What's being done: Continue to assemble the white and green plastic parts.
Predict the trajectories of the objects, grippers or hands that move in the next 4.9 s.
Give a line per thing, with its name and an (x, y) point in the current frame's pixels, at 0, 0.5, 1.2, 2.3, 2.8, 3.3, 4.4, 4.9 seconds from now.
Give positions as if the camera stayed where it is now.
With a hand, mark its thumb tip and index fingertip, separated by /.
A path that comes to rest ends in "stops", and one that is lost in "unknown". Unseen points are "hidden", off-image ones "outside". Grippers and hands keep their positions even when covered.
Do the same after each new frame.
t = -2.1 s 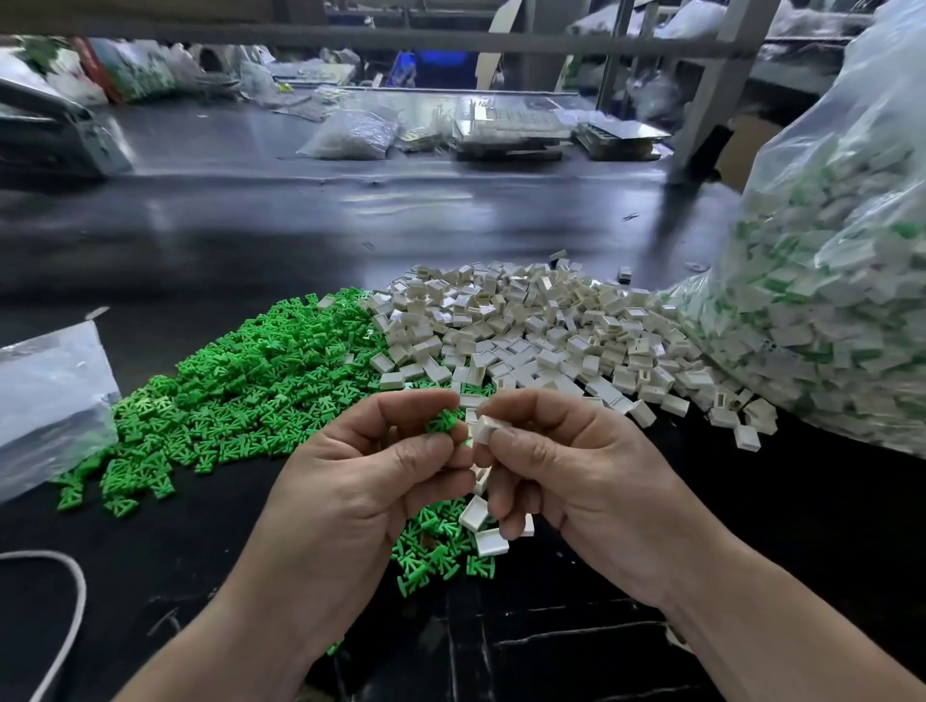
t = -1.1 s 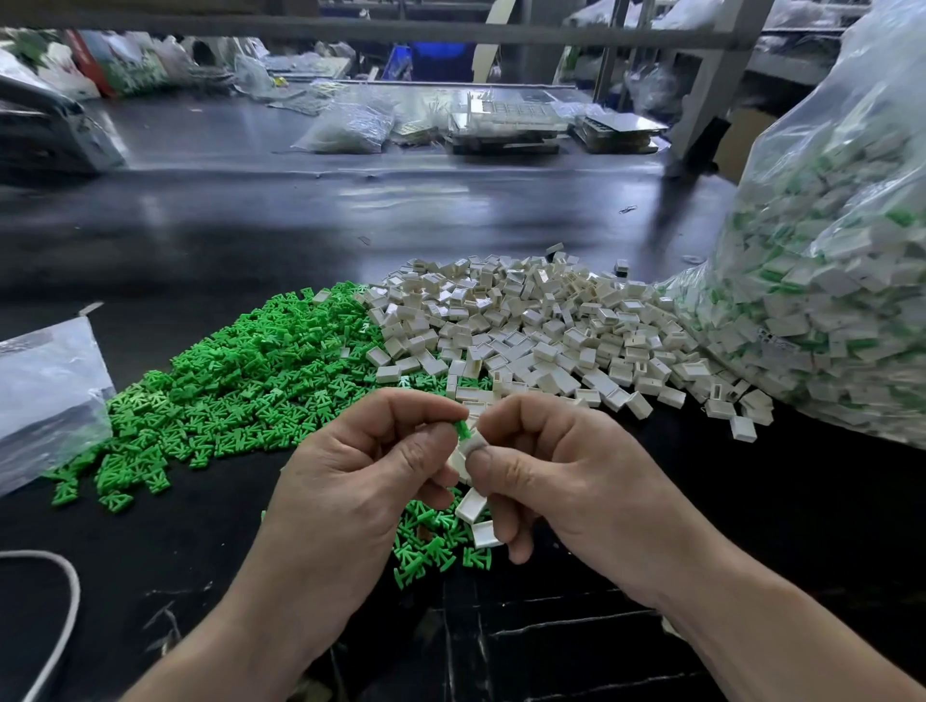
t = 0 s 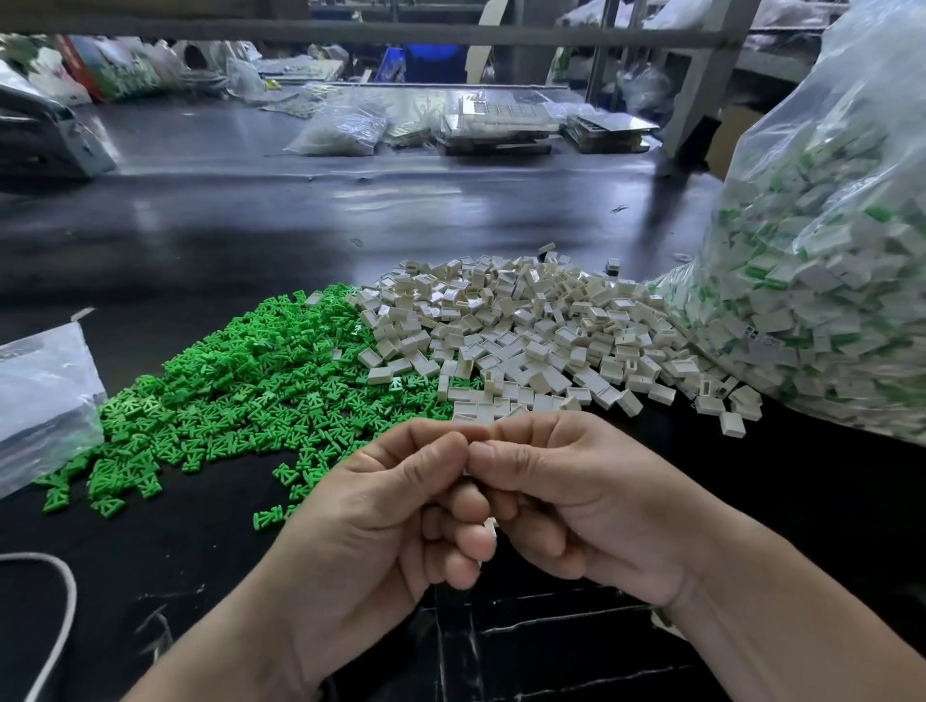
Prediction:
white plastic housing: hidden hidden (481, 447) hidden hidden hidden hidden (536, 481)
white plastic housing: hidden hidden hidden (479, 492) hidden hidden (460, 448) (466, 434)
left hand: (479, 454)/(494, 443) (479, 466)/(477, 449) (469, 459)/(471, 442) (431, 502)/(412, 488) (406, 443)/(398, 451) (386, 425)/(398, 417) (454, 468)/(457, 427) (440, 430)/(425, 439)
right hand: (463, 462)/(467, 510) (464, 459)/(459, 485) (469, 438)/(490, 477) (456, 489)/(477, 466) (485, 475)/(496, 477) (477, 442)/(489, 459) (466, 443)/(458, 460) (478, 435)/(466, 449)

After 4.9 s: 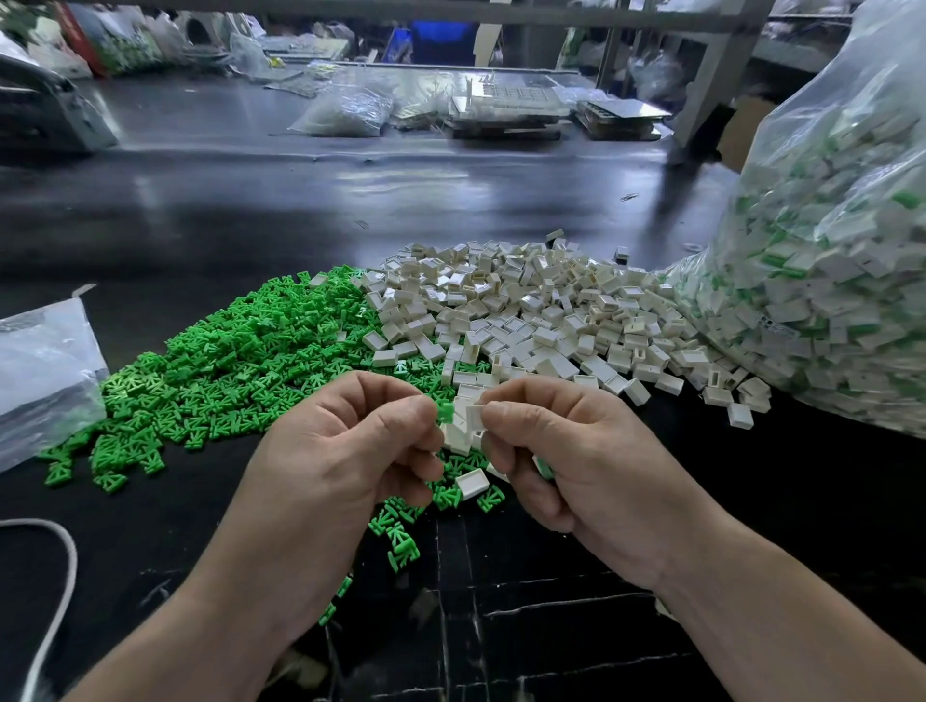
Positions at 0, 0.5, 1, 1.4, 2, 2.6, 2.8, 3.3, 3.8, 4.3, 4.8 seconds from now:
white plastic housing: (544, 466) (539, 472) (534, 478) (530, 483) (542, 488) (540, 482) (539, 481) (538, 476) (546, 478) (554, 480) (561, 459)
white plastic housing: (473, 483) (473, 483) (473, 483) hidden hidden hidden hidden hidden (473, 481) (487, 445) (487, 414)
left hand: (448, 411)/(433, 421) (435, 417)/(444, 423) (445, 415)/(448, 426) (441, 399)/(479, 398) (446, 408)/(489, 404) (467, 417)/(496, 390) (477, 428)/(491, 398) (447, 393)/(476, 387) (492, 508)/(466, 479) (493, 465)/(489, 443) (455, 463)/(435, 456)
right hand: (487, 418)/(474, 432) (483, 415)/(468, 431) (473, 421)/(461, 439) (475, 414)/(458, 435) (476, 420)/(463, 450) (473, 409)/(453, 438) (475, 414)/(438, 437) (491, 403)/(494, 446) (470, 445)/(480, 449) (478, 434)/(475, 457) (494, 421)/(478, 414)

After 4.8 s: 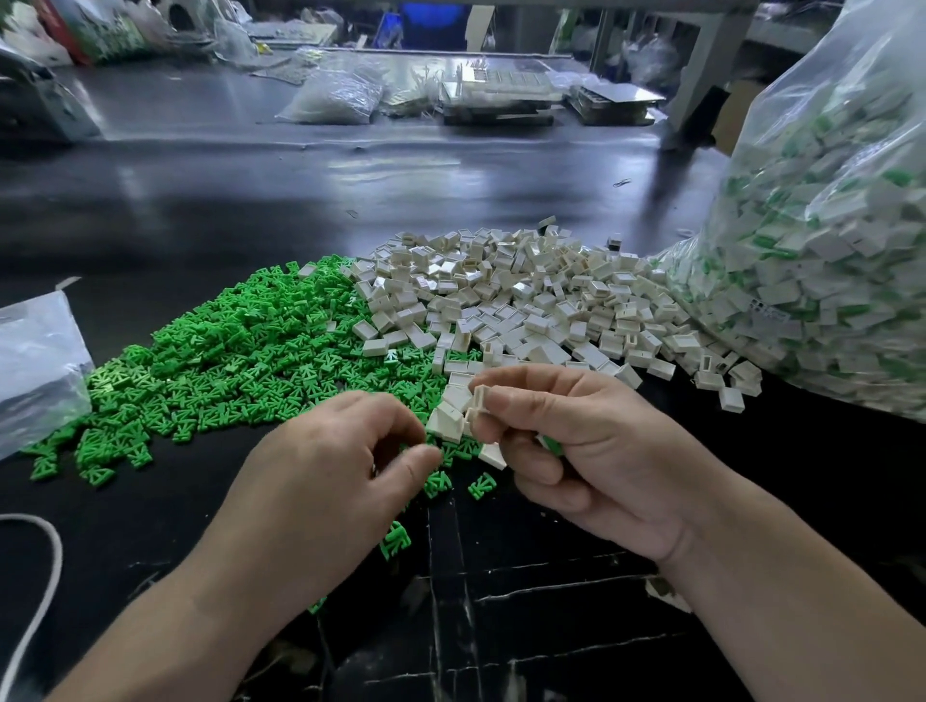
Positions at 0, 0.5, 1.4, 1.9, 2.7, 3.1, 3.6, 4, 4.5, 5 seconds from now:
white plastic housing: (551, 444) (533, 460) hidden hidden hidden hidden hidden (593, 421) (587, 425) (582, 429)
white plastic housing: (476, 401) (468, 420) (455, 413) (454, 409) (460, 422) (452, 431) (525, 407) (584, 387) hidden hidden
green plastic clip: hidden hidden (438, 405) (442, 406) (448, 420) (488, 410) (534, 398) (570, 388) hidden hidden
white plastic housing: (493, 454) (493, 454) (493, 454) (493, 454) (493, 454) (493, 454) (493, 454) (493, 454) (497, 460) (489, 425)
left hand: (445, 450)/(426, 444) (437, 461)/(431, 462) (424, 403)/(435, 409) (431, 399)/(435, 414) (444, 393)/(497, 399) (449, 412)/(494, 411) (467, 416)/(492, 395) (412, 392)/(429, 389) (464, 488)/(413, 446) (484, 475)/(456, 469)
right hand: (483, 408)/(467, 400) (467, 419)/(464, 428) (463, 412)/(464, 434) (460, 406)/(453, 420) (466, 416)/(441, 433) (457, 428)/(447, 452) (461, 415)/(435, 439) (573, 353)/(550, 356) (471, 460)/(479, 436) (485, 412)/(490, 425)

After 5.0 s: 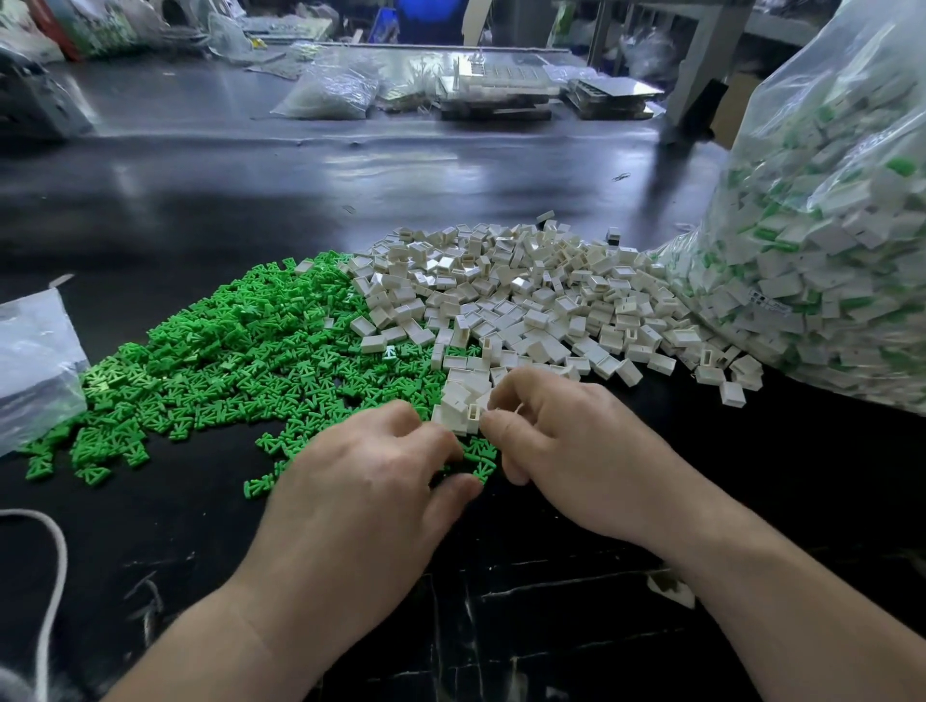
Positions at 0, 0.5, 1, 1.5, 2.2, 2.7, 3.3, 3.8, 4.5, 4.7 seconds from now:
white plastic housing: (582, 424) (578, 428) (549, 445) hidden hidden hidden hidden hidden (559, 445) (571, 432)
white plastic housing: (488, 421) (503, 372) (480, 383) (457, 397) (460, 431) (454, 414) hidden hidden (527, 381) hidden
green plastic clip: hidden hidden (439, 391) (441, 395) hidden hidden hidden hidden (513, 380) hidden
left hand: (483, 471)/(454, 466) (457, 473)/(442, 473) (437, 396)/(448, 385) (424, 397)/(433, 395) (436, 422)/(446, 449) (463, 405)/(461, 438) (459, 410)/(484, 389) (452, 406)/(477, 398) (431, 411)/(434, 376) (453, 451)/(438, 396)
right hand: (484, 408)/(489, 421) (505, 384)/(492, 365) (477, 395)/(481, 406) (465, 396)/(460, 418) (459, 428)/(469, 459) (456, 406)/(460, 446) (454, 408)/(422, 433) (456, 408)/(418, 426) (524, 377)/(508, 374) (519, 354)/(518, 367)

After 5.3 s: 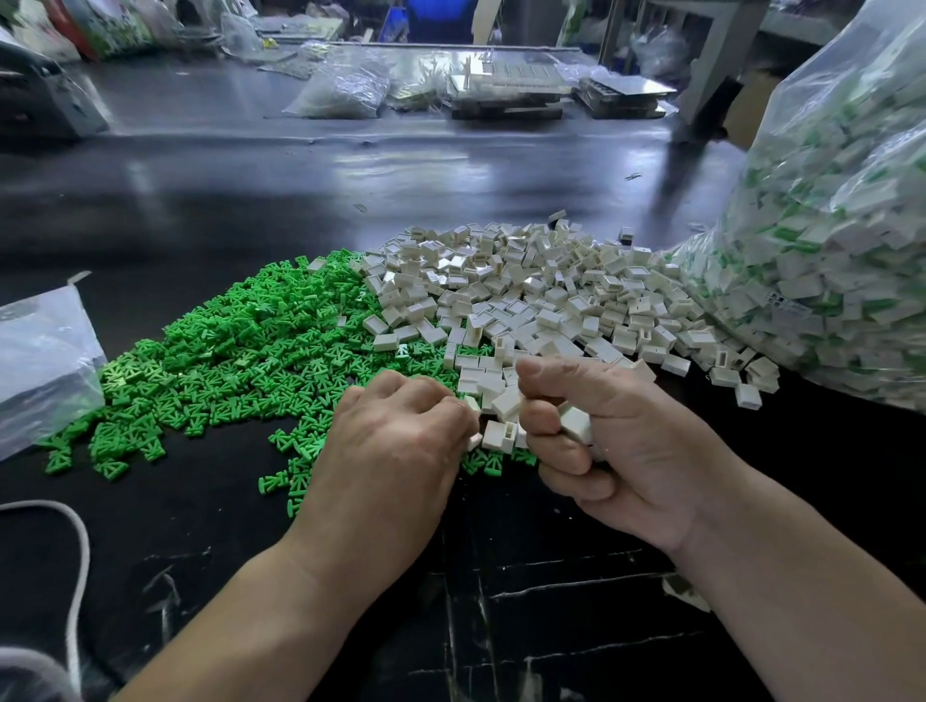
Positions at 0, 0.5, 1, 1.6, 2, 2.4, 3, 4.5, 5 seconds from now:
white plastic housing: hidden (481, 414) (479, 398) (523, 387) (523, 378) (510, 388) (475, 410) stops
green plastic clip: hidden hidden hidden hidden hidden hidden (448, 403) (458, 411) (487, 393)
left hand: (467, 429)/(466, 433) (461, 434)/(477, 416) (493, 422)/(491, 351) (445, 403)/(431, 380) (441, 450)/(435, 434) (453, 469)/(449, 447) (451, 406)/(444, 394) (466, 389)/(503, 387) (479, 390)/(505, 382)
right hand: (515, 372)/(531, 390) (484, 402)/(499, 411) (481, 399)/(480, 442) (514, 382)/(522, 394) (515, 380)/(521, 386) (504, 391)/(509, 400) (473, 408)/(477, 427) (479, 406)/(445, 423) (477, 397)/(442, 419)

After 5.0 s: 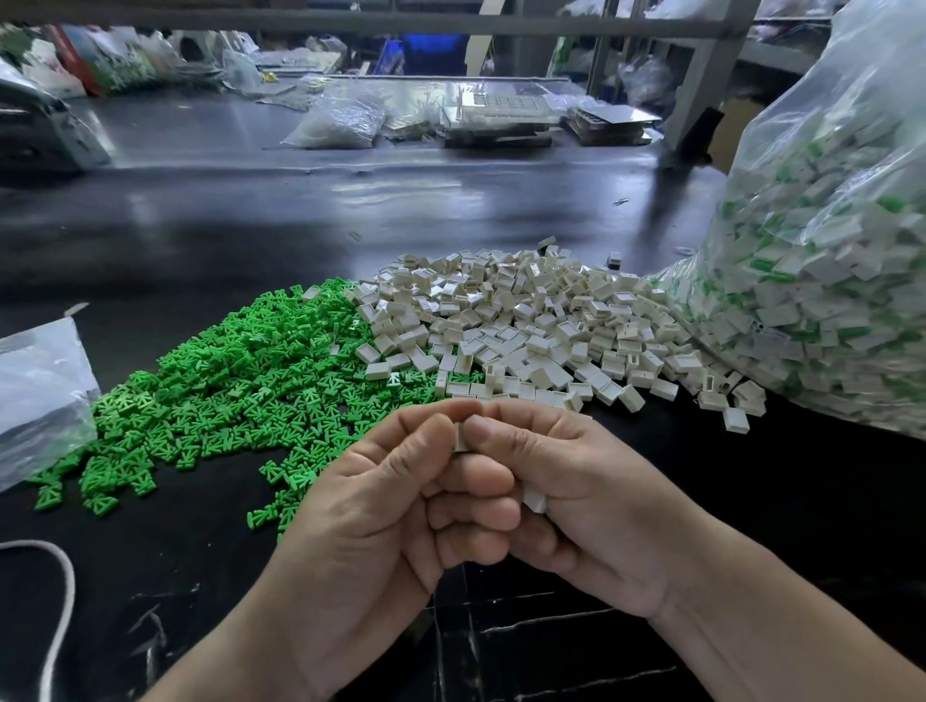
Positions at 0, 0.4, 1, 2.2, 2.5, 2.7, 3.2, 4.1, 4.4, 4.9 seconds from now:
white plastic housing: (460, 437) (491, 422) (537, 398) hidden hidden hidden hidden hidden hidden hidden
green plastic clip: (472, 427) (493, 413) (522, 394) hidden hidden hidden hidden hidden hidden hidden
white plastic housing: (466, 476) (466, 476) (466, 476) (486, 452) (526, 432) (513, 442) (501, 431) (468, 441) (466, 449) (468, 439)
left hand: (462, 427)/(491, 415) (469, 456)/(475, 430) (410, 414)/(433, 406) (508, 473)/(481, 401) (462, 486)/(442, 460) (454, 490)/(441, 487) (444, 439)/(445, 436) (453, 427)/(448, 409) (450, 444)/(456, 420) (454, 448)/(461, 427)
right hand: (463, 431)/(432, 450) (454, 434)/(424, 452) (528, 391)/(535, 412) (472, 421)/(467, 451) (507, 392)/(496, 405) (492, 420)/(490, 419) (501, 442)/(467, 410) (449, 459)/(437, 459) (446, 460)/(448, 477) (473, 433)/(452, 451)

